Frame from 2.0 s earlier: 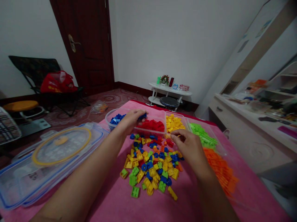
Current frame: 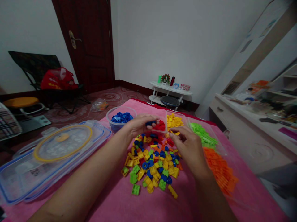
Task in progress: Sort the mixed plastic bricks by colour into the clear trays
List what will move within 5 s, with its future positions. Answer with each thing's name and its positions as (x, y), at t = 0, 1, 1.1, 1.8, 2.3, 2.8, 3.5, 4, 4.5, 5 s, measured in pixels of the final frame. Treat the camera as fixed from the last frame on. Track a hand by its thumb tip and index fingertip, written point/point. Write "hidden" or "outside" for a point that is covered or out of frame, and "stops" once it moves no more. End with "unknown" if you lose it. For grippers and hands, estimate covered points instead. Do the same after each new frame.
small green brick: hidden hidden hidden (157, 145) (200, 133) hidden hidden hidden hidden hidden
left hand: (157, 119)/(158, 120) (138, 138)/(141, 136) (139, 138)/(141, 136) (155, 146)/(153, 148) (164, 140)/(162, 143) unknown
right hand: (171, 133)/(169, 131) (174, 136)/(170, 135) (172, 137)/(167, 136) (163, 145)/(160, 140) (192, 135)/(192, 127) (193, 130)/(192, 125) (168, 141)/(164, 138) (164, 159)/(160, 155) (173, 157)/(170, 153) (162, 152)/(158, 146)

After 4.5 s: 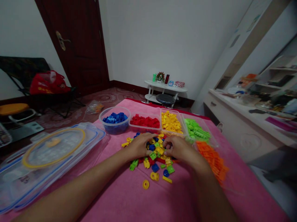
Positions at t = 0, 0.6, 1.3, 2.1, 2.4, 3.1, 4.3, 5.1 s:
handful of green bricks: hidden hidden (158, 159) (157, 140) (194, 122) hidden hidden hidden
left hand: (155, 154)/(159, 137) (145, 149)/(149, 146) (146, 147)/(150, 143) (152, 138)/(152, 134) (159, 157)/(162, 153) (158, 157)/(161, 156) (156, 147)/(159, 140) (158, 155)/(162, 145)
right hand: (168, 152)/(165, 149) (156, 149)/(153, 144) (160, 161)/(156, 157) (155, 144)/(152, 139) (189, 123)/(191, 119) (172, 152)/(169, 149) (161, 153)/(157, 148) (161, 153)/(159, 151)

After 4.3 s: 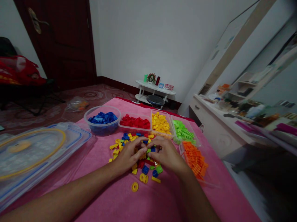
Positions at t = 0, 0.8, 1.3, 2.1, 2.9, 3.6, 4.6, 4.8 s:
small green brick: (152, 150) (149, 151) (149, 156) hidden hidden hidden hidden hidden
small yellow brick: hidden hidden hidden hidden hidden (150, 142) (154, 147) (161, 154)
left hand: (147, 149)/(149, 141) (149, 156)/(152, 146) (149, 159)/(152, 154) (143, 133)/(145, 130) (121, 122)/(121, 121) (138, 151)/(142, 149) (149, 140)/(143, 150) (143, 138)/(140, 142)
right hand: (151, 154)/(147, 149) (152, 154)/(149, 152) (154, 157)/(152, 155) (150, 145)/(149, 134) (150, 143)/(146, 140) (153, 145)/(149, 138) (148, 153)/(146, 150) (158, 157)/(155, 154)

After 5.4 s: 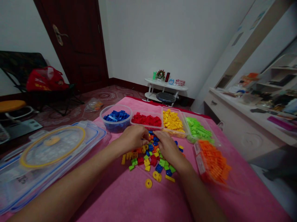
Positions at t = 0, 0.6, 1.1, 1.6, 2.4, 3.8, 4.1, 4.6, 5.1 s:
handful of blue bricks: hidden hidden hidden hidden hidden (154, 145) (153, 141) (152, 133) (146, 133)
left hand: (146, 143)/(147, 141) (141, 149)/(146, 151) (153, 165)/(156, 165) (159, 149)/(162, 146) unknown
right hand: (161, 142)/(153, 133) (166, 141)/(164, 142) (169, 144)/(161, 139) (170, 137)/(167, 133) (169, 131)/(167, 127) (157, 150)/(156, 145) (162, 144)/(158, 143) (153, 150)/(148, 143) (156, 148)/(153, 144)

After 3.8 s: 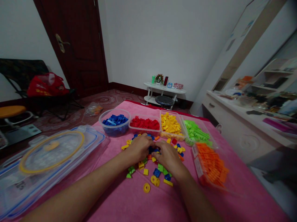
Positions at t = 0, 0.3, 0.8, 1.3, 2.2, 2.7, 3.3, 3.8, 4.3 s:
handful of blue bricks: (152, 149) (151, 144) (150, 137) (143, 137) (145, 138) (154, 146) (123, 119) hidden hidden
left hand: (147, 149)/(155, 149) (150, 146)/(156, 142) (151, 134)/(152, 136) (146, 129)/(151, 132) (149, 128)/(154, 135) (155, 133)/(161, 140) (125, 111)/(125, 113) (135, 143)/(141, 141) (151, 144)/(154, 143)
right hand: (155, 154)/(154, 148) (160, 148)/(156, 146) (151, 154)/(146, 147) (154, 152)/(151, 148) (153, 156)/(151, 153) (156, 143)/(153, 136) (167, 136)/(166, 135) (167, 162)/(159, 159) (164, 145)/(158, 139)

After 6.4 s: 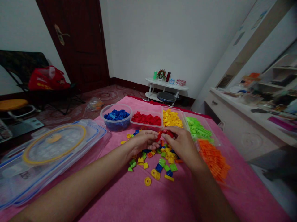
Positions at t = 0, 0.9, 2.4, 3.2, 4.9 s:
handful of red bricks: (164, 134) (144, 109) hidden hidden hidden
handful of yellow bricks: hidden hidden (165, 153) (163, 152) (175, 114)
left hand: (158, 137)/(160, 136) (153, 110)/(151, 110) (160, 154)/(164, 153) (145, 136)/(149, 136) (184, 110)/(183, 108)
right hand: (165, 135)/(161, 132) (181, 128)/(180, 124) (172, 154)/(168, 151) (163, 156)/(160, 151) (187, 124)/(184, 120)

